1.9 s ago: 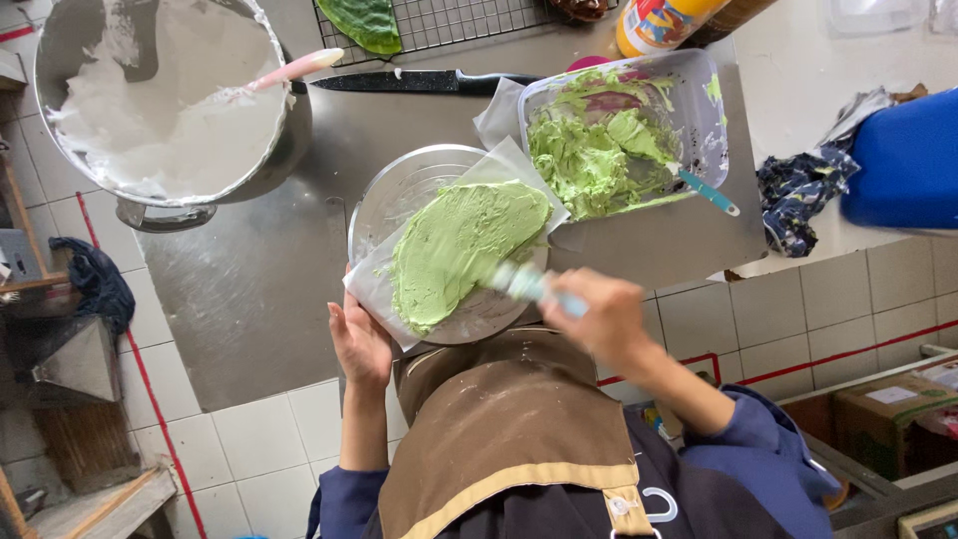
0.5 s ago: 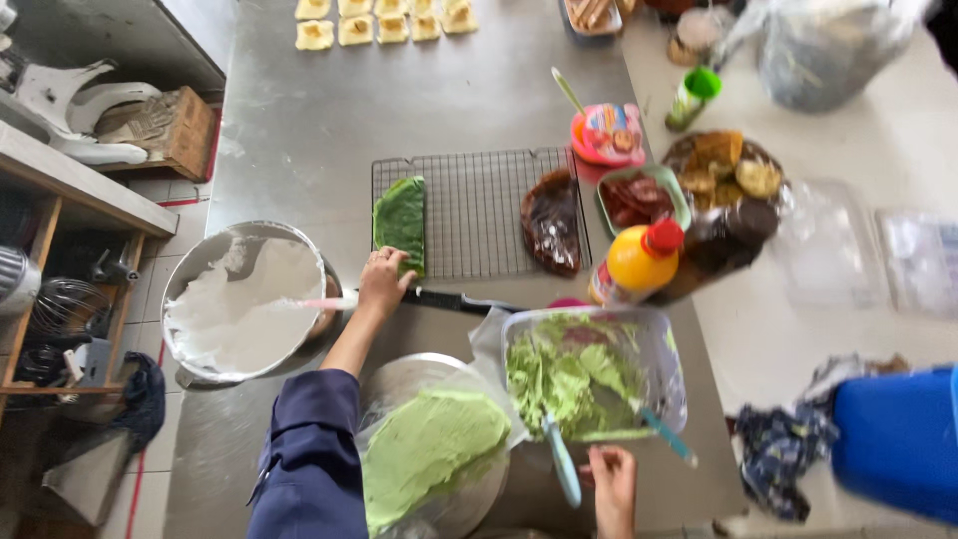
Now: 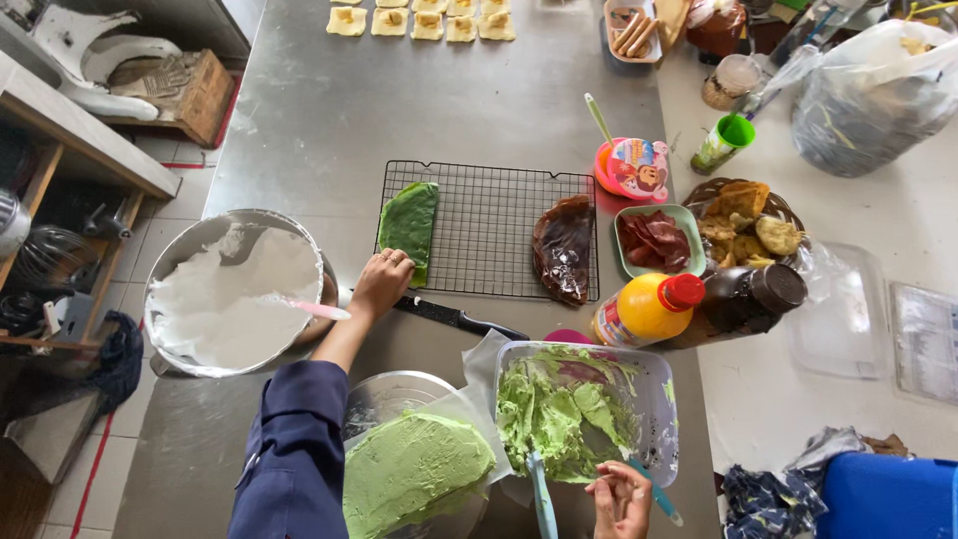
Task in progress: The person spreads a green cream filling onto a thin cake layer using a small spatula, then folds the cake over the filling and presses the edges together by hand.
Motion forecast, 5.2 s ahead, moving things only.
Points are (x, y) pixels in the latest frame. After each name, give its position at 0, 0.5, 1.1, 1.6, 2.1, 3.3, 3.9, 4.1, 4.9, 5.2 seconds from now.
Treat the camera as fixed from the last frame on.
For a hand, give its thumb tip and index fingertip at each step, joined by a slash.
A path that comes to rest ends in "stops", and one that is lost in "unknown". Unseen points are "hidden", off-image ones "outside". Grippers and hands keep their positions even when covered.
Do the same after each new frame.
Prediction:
thin green half-round cake layer: (409, 229) (409, 229) (409, 229) (410, 230) (408, 231) (463, 106) (448, 390) (411, 472) (360, 484) (362, 478)
left hand: (412, 272)/(409, 267) (405, 262)/(403, 260) (400, 246)/(398, 231) (405, 247)/(398, 213) (399, 238)/(389, 212) (424, 256)/(406, 225) (401, 403)/(435, 391) (336, 492)/(399, 475) (282, 532)/(286, 518) (292, 523)/(289, 529)
right hand: (601, 479)/(617, 466) (607, 470)/(616, 454) (581, 403)/(580, 395) (418, 255)/(420, 245) (403, 247)/(404, 249) (458, 85)/(455, 92) (467, 441)/(470, 399) (460, 516)/(433, 481) (411, 466)/(411, 464) (404, 457)/(410, 456)

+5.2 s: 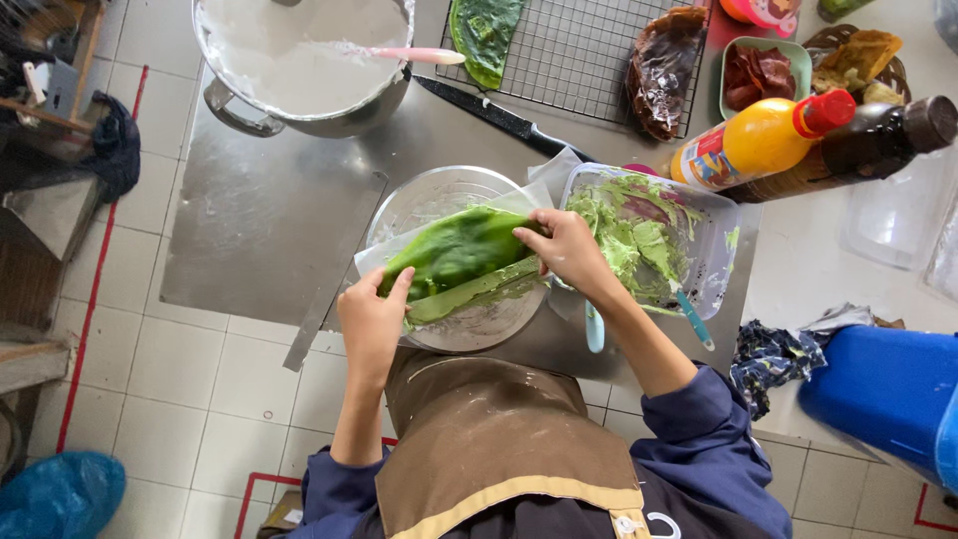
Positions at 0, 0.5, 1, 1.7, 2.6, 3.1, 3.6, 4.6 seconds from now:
thin green half-round cake layer: (460, 249) (462, 255) (473, 260) stops
green frosted cake on parchment: (464, 284) (464, 284) (464, 284) (478, 266) stops
left hand: (409, 266)/(399, 274) (415, 282)/(396, 272) (426, 288)/(394, 276) (409, 274)/(376, 252) (407, 271)/(380, 234) (395, 254)/(380, 232) (401, 227)/(379, 239) (416, 251)/(383, 243)
right hand: (517, 230)/(518, 232) (517, 233)/(522, 221) (531, 247)/(553, 226) (539, 278)/(588, 247) (465, 291)/(486, 242) (454, 280)/(482, 235) (431, 273)/(448, 226) (455, 309)/(455, 265)

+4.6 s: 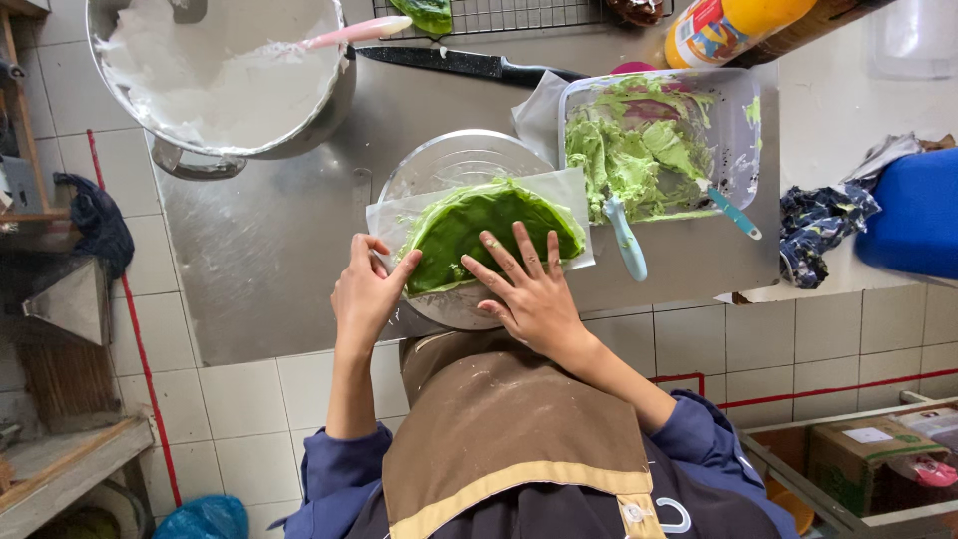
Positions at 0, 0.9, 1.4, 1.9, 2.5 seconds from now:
teal handled silicone spatula: (716, 196) (723, 189) (743, 199) (678, 204) (728, 185)
left hand: (419, 257)/(381, 258) (548, 287)/(550, 282) (603, 253)/(604, 242) (579, 229)/(585, 225) (593, 223)/(593, 224)
right hand: (479, 303)/(464, 259) (727, 208)/(757, 201) (765, 223)/(761, 198) (697, 205)/(690, 201) (749, 206)/(745, 187)

